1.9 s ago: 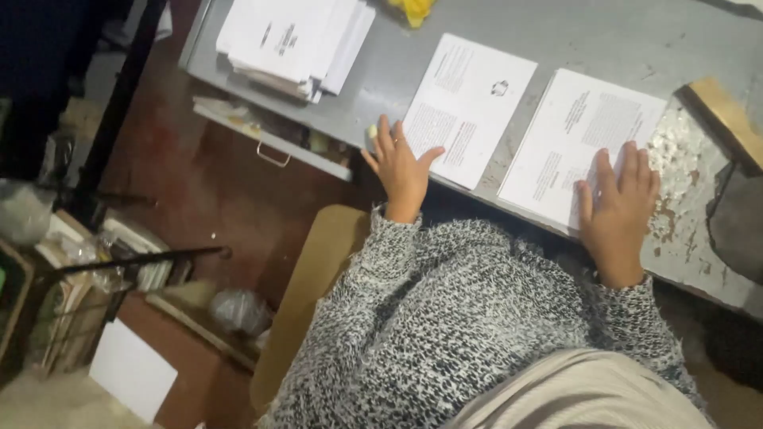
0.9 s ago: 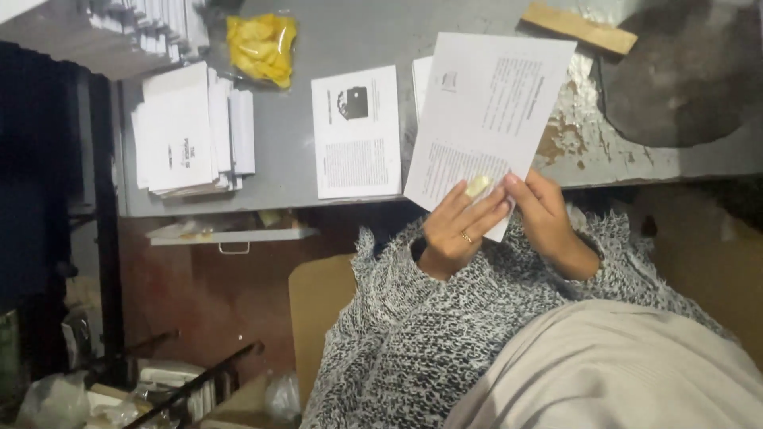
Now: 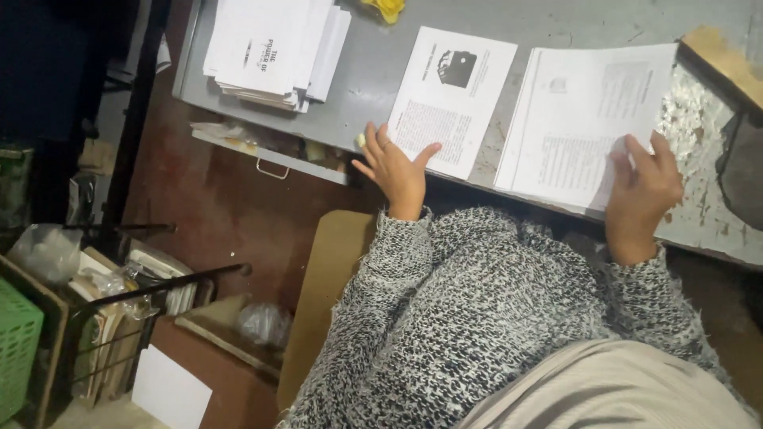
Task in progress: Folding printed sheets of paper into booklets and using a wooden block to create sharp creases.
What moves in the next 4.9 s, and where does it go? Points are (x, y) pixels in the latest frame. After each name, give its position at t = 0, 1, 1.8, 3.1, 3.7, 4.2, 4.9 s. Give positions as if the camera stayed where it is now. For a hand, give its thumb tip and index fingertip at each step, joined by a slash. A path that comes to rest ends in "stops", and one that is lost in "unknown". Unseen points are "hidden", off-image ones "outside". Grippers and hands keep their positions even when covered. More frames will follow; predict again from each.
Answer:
folded sheet with dark picture and text: (452, 102) (602, 142) (582, 130) hidden (589, 68) stops
folded sheet with umbrella illustration: hidden (455, 102) (455, 102) (598, 166) (564, 153) (561, 152) (623, 151)
left hand: (439, 144)/(382, 125) (552, 222)/(545, 184) (440, 153)/(387, 128) (581, 281)/(583, 226) (506, 165)/(504, 166) (492, 160)/(492, 164) (506, 184)/(467, 133)
right hand: (618, 147)/(629, 137) (602, 189)/(584, 188) (591, 157)/(609, 147) (604, 208)/(579, 211) (544, 227)/(557, 192) (574, 207)/(572, 203) (646, 224)/(675, 204)

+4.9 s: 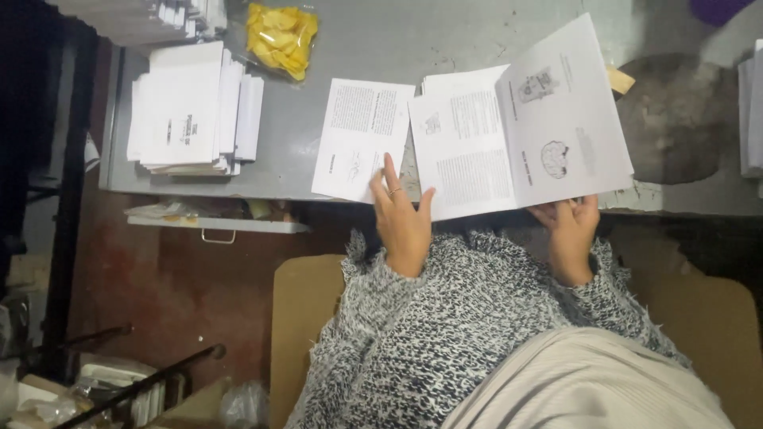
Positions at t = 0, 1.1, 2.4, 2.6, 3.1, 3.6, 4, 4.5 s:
folded sheet with umbrella illustration: (510, 137) (514, 117) (514, 158) (526, 155) (477, 169) (479, 169) (491, 169) (487, 171)
left hand: (430, 189)/(383, 154) (527, 163)/(498, 66) (443, 201)/(421, 187) (442, 193)/(435, 171) (446, 196)/(444, 185) (446, 190)/(436, 184) (446, 196)/(435, 186) (451, 196)/(438, 188)
right hand: (555, 194)/(572, 171) (572, 170)/(566, 187) (543, 200)/(571, 196) (555, 208)/(580, 190) (491, 212)/(471, 190) (479, 251)/(475, 200) (517, 189)/(544, 161) (516, 184)/(537, 160)

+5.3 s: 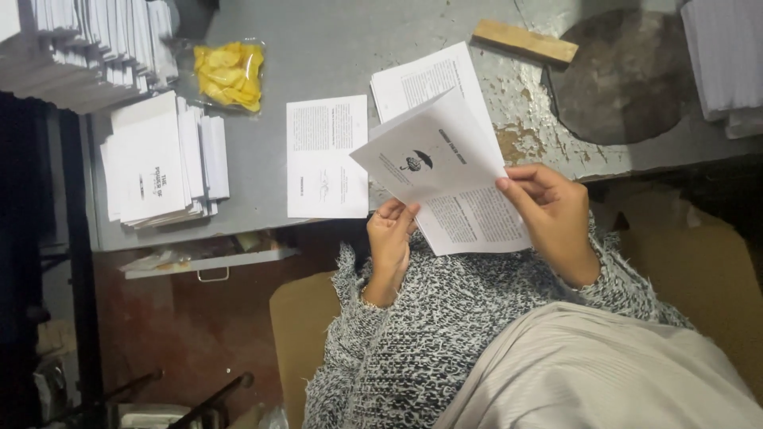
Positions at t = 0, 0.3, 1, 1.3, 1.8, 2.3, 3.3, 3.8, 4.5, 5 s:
folded sheet with umbrella illustration: (447, 176) (447, 183) (441, 190) (440, 191) (440, 194) (438, 197) (454, 150) (450, 146) (434, 127) (439, 122)
left hand: (415, 205)/(407, 199) (417, 206)/(410, 201) (414, 211)/(408, 203) (415, 211)/(408, 203) (415, 209)/(408, 202) (415, 210)/(409, 202) (415, 177)/(404, 163) (404, 165)/(400, 156) (389, 142)/(368, 134) (425, 139)/(432, 123)
right hand: (497, 180)/(497, 171) (495, 188)/(500, 181) (492, 198)/(495, 188) (491, 202)/(494, 192) (491, 202)/(495, 194) (485, 207)/(491, 197) (500, 148)/(500, 143) (496, 141)/(496, 133) (477, 117)/(481, 110) (474, 119)/(476, 113)

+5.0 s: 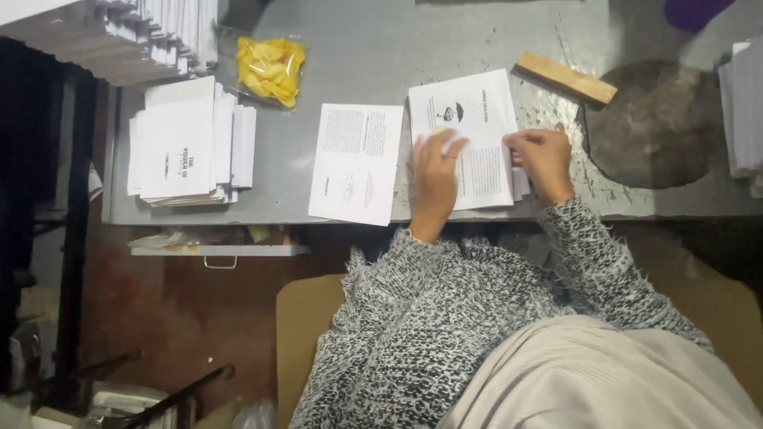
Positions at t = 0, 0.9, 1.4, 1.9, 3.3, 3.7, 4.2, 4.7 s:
folded sheet with umbrella illustration: (470, 141) (457, 141) (455, 137) (455, 135) (458, 133) (450, 143) (463, 135) (463, 135)
folded title sheet reading "The Power Of": (355, 163) (355, 163) (355, 163) (355, 163) (355, 163) (355, 163) (355, 163) (365, 134)
wooden block: (566, 79) (566, 79) (566, 79) (557, 75) (528, 76) (541, 76) (561, 81) (561, 81)
left hand: (455, 155)/(464, 141) (482, 167)/(501, 147) (488, 168)/(501, 147) (490, 166)/(489, 129) (494, 172)/(481, 128) (488, 168)/(480, 130) (354, 193)/(302, 189) (348, 174)/(338, 172)
right hand: (502, 142)/(505, 136) (530, 137)/(526, 137) (504, 135)/(507, 136) (545, 86)/(551, 67) (518, 80)/(504, 63) (523, 107)/(528, 72) (476, 175)/(480, 142) (492, 168)/(489, 156)

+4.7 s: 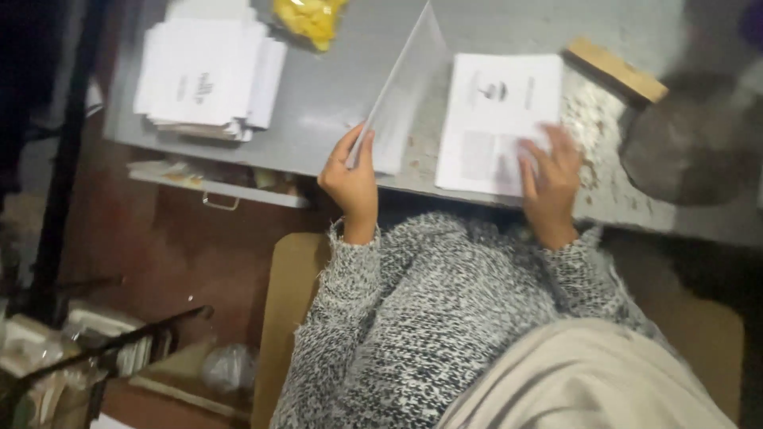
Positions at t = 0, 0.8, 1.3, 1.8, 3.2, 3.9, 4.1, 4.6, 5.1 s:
folded title sheet reading "The Power Of": (399, 93) (507, 128) (476, 144) (477, 143) (530, 129) (526, 138) (524, 140) (528, 140) (510, 141)
left hand: (374, 133)/(364, 128) (451, 162)/(405, 130) (435, 157)/(437, 156) (430, 161)/(434, 153) (450, 174)/(411, 132) (528, 160)/(527, 140) (529, 150)/(528, 105) (527, 169)/(521, 82) (491, 192)/(496, 171)
right hand: (521, 155)/(522, 142) (537, 174)/(521, 162) (479, 215)/(479, 180) (477, 211)/(481, 180) (597, 186)/(639, 170) (580, 181)/(610, 179) (574, 182)/(599, 184) (578, 182)/(603, 169) (549, 191)/(565, 180)

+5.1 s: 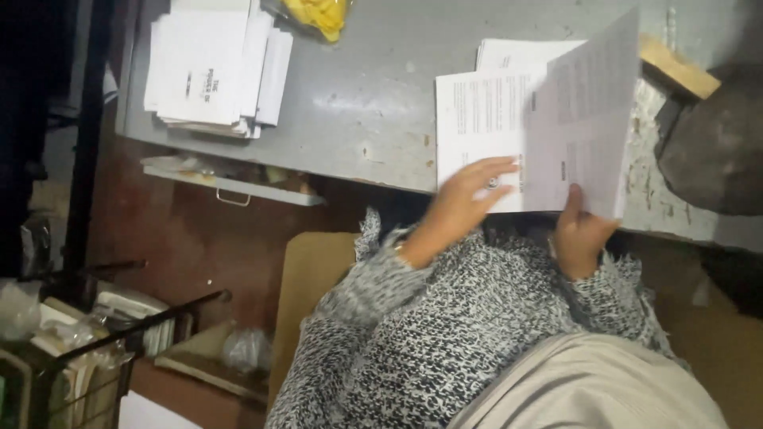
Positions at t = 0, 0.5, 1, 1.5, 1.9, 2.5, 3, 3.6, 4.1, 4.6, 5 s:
folded title sheet reading "The Power Of": (534, 133) (546, 159) (503, 167) (488, 178) (511, 185) (505, 186) (506, 185) (511, 194) (514, 196) (525, 198) (529, 160)
left hand: (511, 192)/(518, 169) (464, 205)/(426, 161) (458, 189)/(462, 169) (464, 188)/(449, 177) (469, 201)/(457, 188) (453, 204)/(442, 198) (453, 207)/(439, 198) (457, 208)/(440, 206) (459, 214)/(442, 212) (464, 219)/(449, 222) (475, 172)/(466, 156)
right hand: (575, 188)/(594, 176) (569, 208)/(588, 197) (530, 209)/(509, 188) (522, 235)/(492, 208) (537, 214)/(550, 182) (569, 222)/(586, 206) (582, 213)/(588, 206) (594, 222)/(599, 215) (605, 219)/(606, 215) (607, 213)/(606, 207) (587, 166)/(590, 161)

